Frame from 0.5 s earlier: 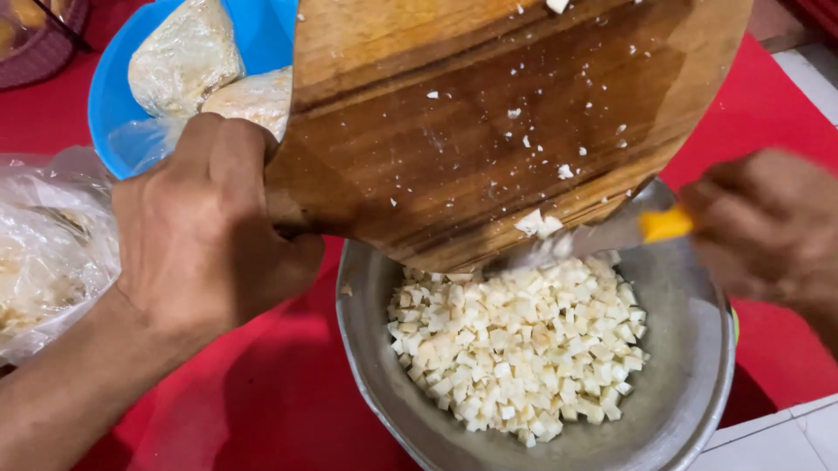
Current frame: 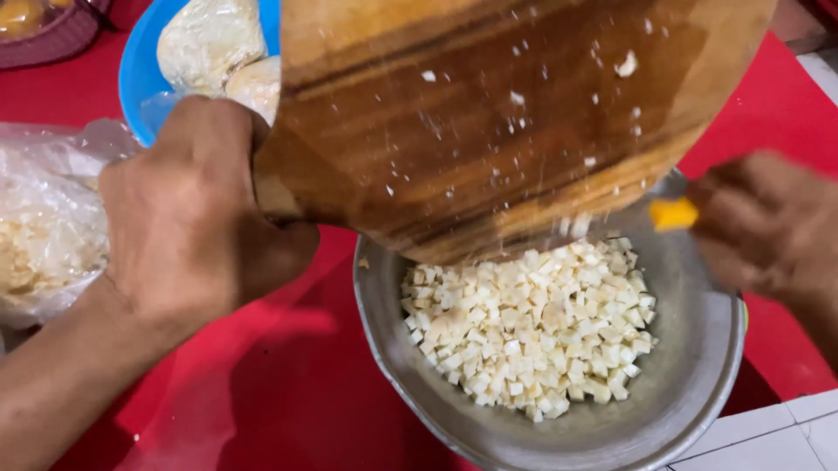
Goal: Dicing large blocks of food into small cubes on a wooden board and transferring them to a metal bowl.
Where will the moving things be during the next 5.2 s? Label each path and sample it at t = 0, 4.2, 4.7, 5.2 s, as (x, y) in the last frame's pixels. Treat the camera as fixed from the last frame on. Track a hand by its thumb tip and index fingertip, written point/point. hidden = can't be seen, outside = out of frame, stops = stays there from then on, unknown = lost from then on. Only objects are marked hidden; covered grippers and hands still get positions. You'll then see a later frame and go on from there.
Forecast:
round wooden cutting board: (511, 92) (245, 367) stops
yellow-handled knife: (635, 220) (480, 321) (382, 406) (373, 413)
left hand: (283, 214)/(240, 154) outside/(13, 404) (196, 413)/(200, 420) outside/(271, 424)
right hand: (701, 213)/(700, 194) (526, 406)/(487, 353) outside/(412, 449) outside/(401, 449)

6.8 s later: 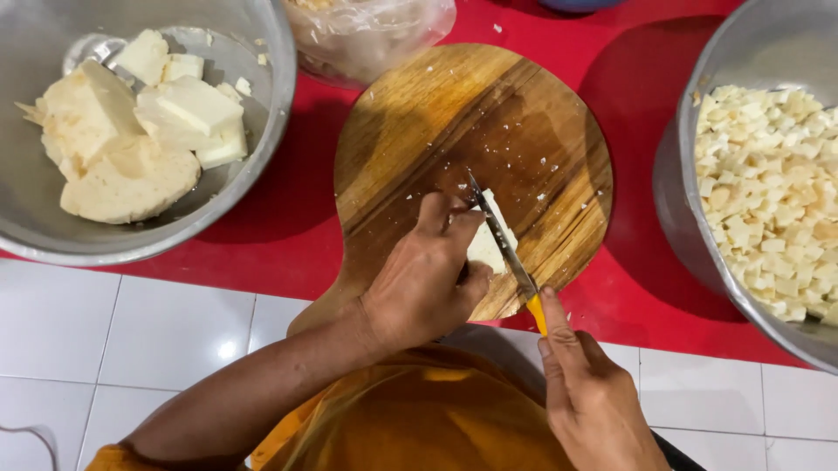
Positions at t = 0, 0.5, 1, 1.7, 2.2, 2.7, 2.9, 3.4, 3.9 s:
yellow-handled knife: (517, 268) (509, 278) (510, 282) (522, 230) (510, 271) (502, 261) (496, 274) (491, 280) (478, 275)
white food piece: (488, 237) (486, 235) (486, 236) (506, 193) (511, 199) stops
left hand: (478, 268)/(481, 225) (472, 267)/(475, 228) (469, 266)/(469, 231) (454, 259)/(462, 241) (456, 239)/(442, 222) (453, 246)/(438, 218) (452, 243)/(433, 229) (442, 248)/(428, 234) (430, 248)/(421, 239)
right hand: (547, 355)/(550, 294) (539, 369)/(546, 312) (540, 374)/(547, 314) (562, 314)/(557, 254) (549, 358)/(548, 301) (540, 352)/(539, 293) (536, 362)/(536, 306) (533, 361)/(528, 311) (522, 359)/(518, 305)

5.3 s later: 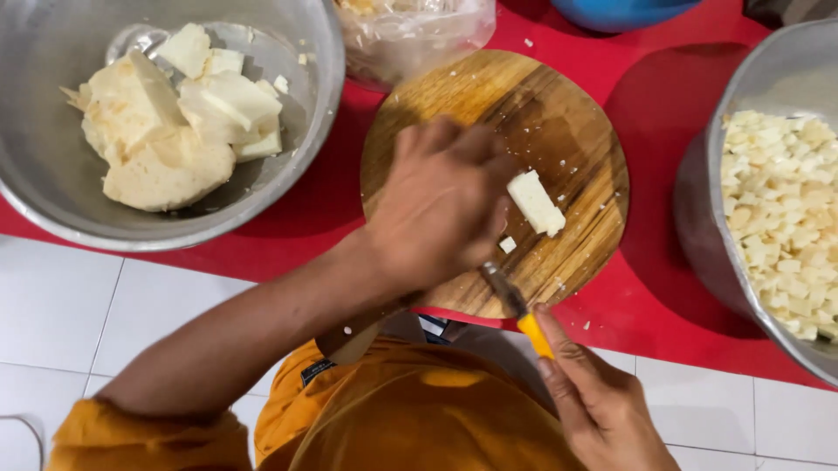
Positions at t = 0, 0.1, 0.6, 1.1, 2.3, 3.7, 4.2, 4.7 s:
yellow-handled knife: (508, 294) (490, 304) (498, 286) (495, 284) (489, 277) (485, 300) (490, 283) (478, 294)
left hand: (480, 206)/(490, 201) (504, 206)/(517, 206) (505, 209)/(522, 211) (523, 211)/(527, 198) (430, 248)/(427, 237) (498, 200)/(486, 195) (422, 262)/(422, 250) (423, 254)/(422, 253)
right hand: (543, 373)/(542, 311) (529, 379)/(525, 316) (529, 357)/(524, 295) (528, 355)/(526, 295) (537, 363)/(527, 308) (530, 366)/(513, 312) (543, 369)/(529, 312) (542, 371)/(517, 321)

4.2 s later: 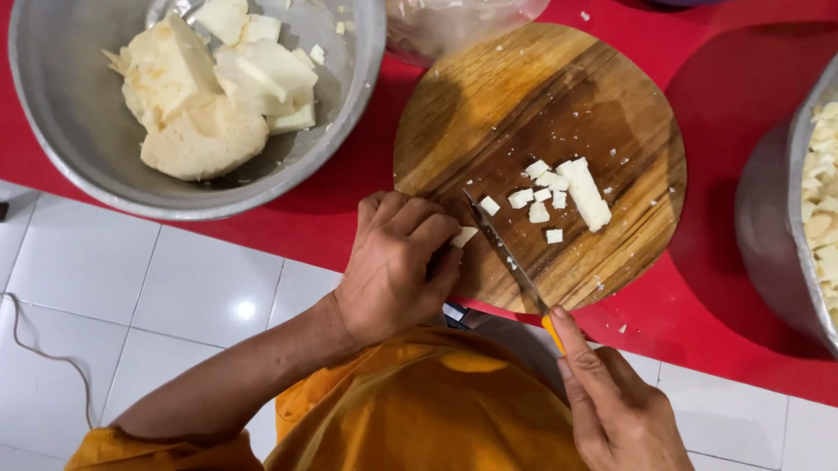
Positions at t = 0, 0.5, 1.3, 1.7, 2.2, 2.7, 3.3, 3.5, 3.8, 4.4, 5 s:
yellow-handled knife: (522, 279) (509, 289) (550, 286) (510, 273) (565, 230) (566, 234) (554, 273) (554, 252) (544, 269) (524, 268) (523, 259)
white food piece: (585, 194) (585, 194) (589, 217) (583, 121) (520, 107) (505, 205) (509, 219) (506, 219) (506, 221) (491, 229) (476, 237)
left hand: (453, 253)/(454, 240) (455, 244)/(455, 242) (573, 208)/(586, 203) (566, 136)/(585, 113) (535, 122)/(516, 112) (491, 220)/(501, 188) (499, 230)/(480, 232) (497, 234)/(481, 223) (494, 236)/(478, 231) (473, 246)/(465, 237) (466, 250)/(459, 236)
right hand: (572, 373)/(564, 313) (571, 374)/(549, 322) (590, 379)/(584, 314) (569, 365)/(544, 298) (596, 319)/(594, 260) (601, 331)/(603, 273) (599, 368)/(597, 318) (589, 344)/(591, 292) (584, 362)/(586, 309) (574, 355)/(566, 303) (570, 350)/(561, 298)

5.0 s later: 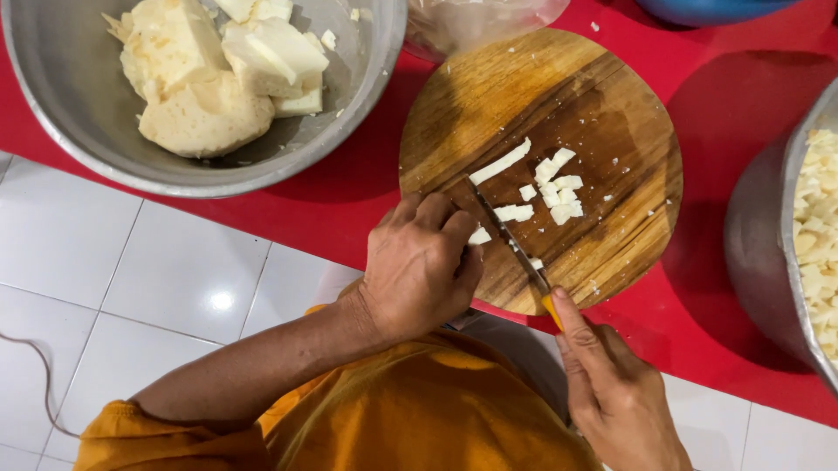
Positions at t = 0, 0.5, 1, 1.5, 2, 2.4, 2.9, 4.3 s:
yellow-handled knife: (525, 260) (520, 252) (524, 272) (564, 232) (541, 261) (533, 259) (523, 264) (601, 256)
white food piece: (479, 235) (516, 211) (516, 211) (563, 183) stops
thin white food strip: (501, 162) (501, 162) (521, 150) (513, 196) (514, 205) (494, 218) (483, 221) hidden
left hand: (471, 247)/(464, 233) (471, 250)/(465, 230) (498, 167)/(493, 165) (490, 206)/(485, 199) (498, 217)/(487, 212) (480, 234)/(468, 217) (470, 238)/(456, 228) (514, 218)/(566, 162)
right hand: (565, 352)/(562, 300) (562, 344)/(559, 292) (569, 356)/(560, 300) (596, 320)/(596, 266) (577, 341)/(575, 288) (574, 349)/(572, 296) (567, 353)/(563, 301) (628, 324)/(652, 286)

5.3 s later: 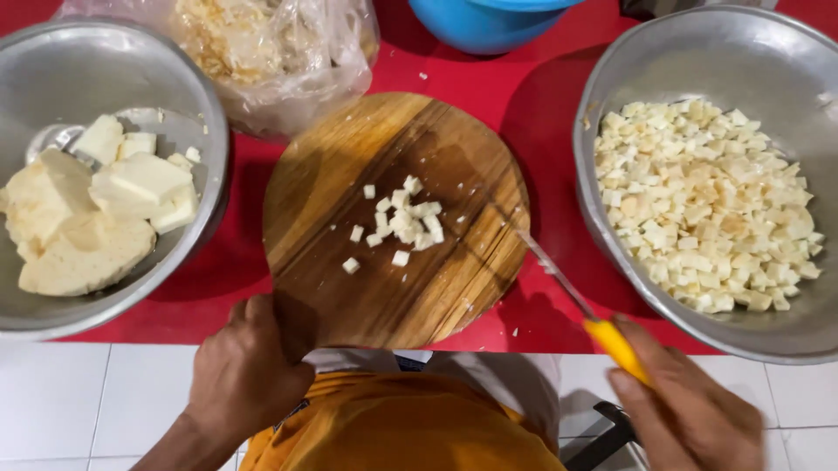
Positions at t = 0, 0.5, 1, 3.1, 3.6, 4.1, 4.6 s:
round wooden cutting board: (393, 225) (504, 162) (666, 69) (418, 240) (373, 265) (400, 212) (423, 193)
yellow-handled knife: (570, 290) hidden hidden outside (759, 239) (825, 147) (767, 192)
white food piece: (406, 222) (517, 169) (679, 91) hidden hidden hidden hidden

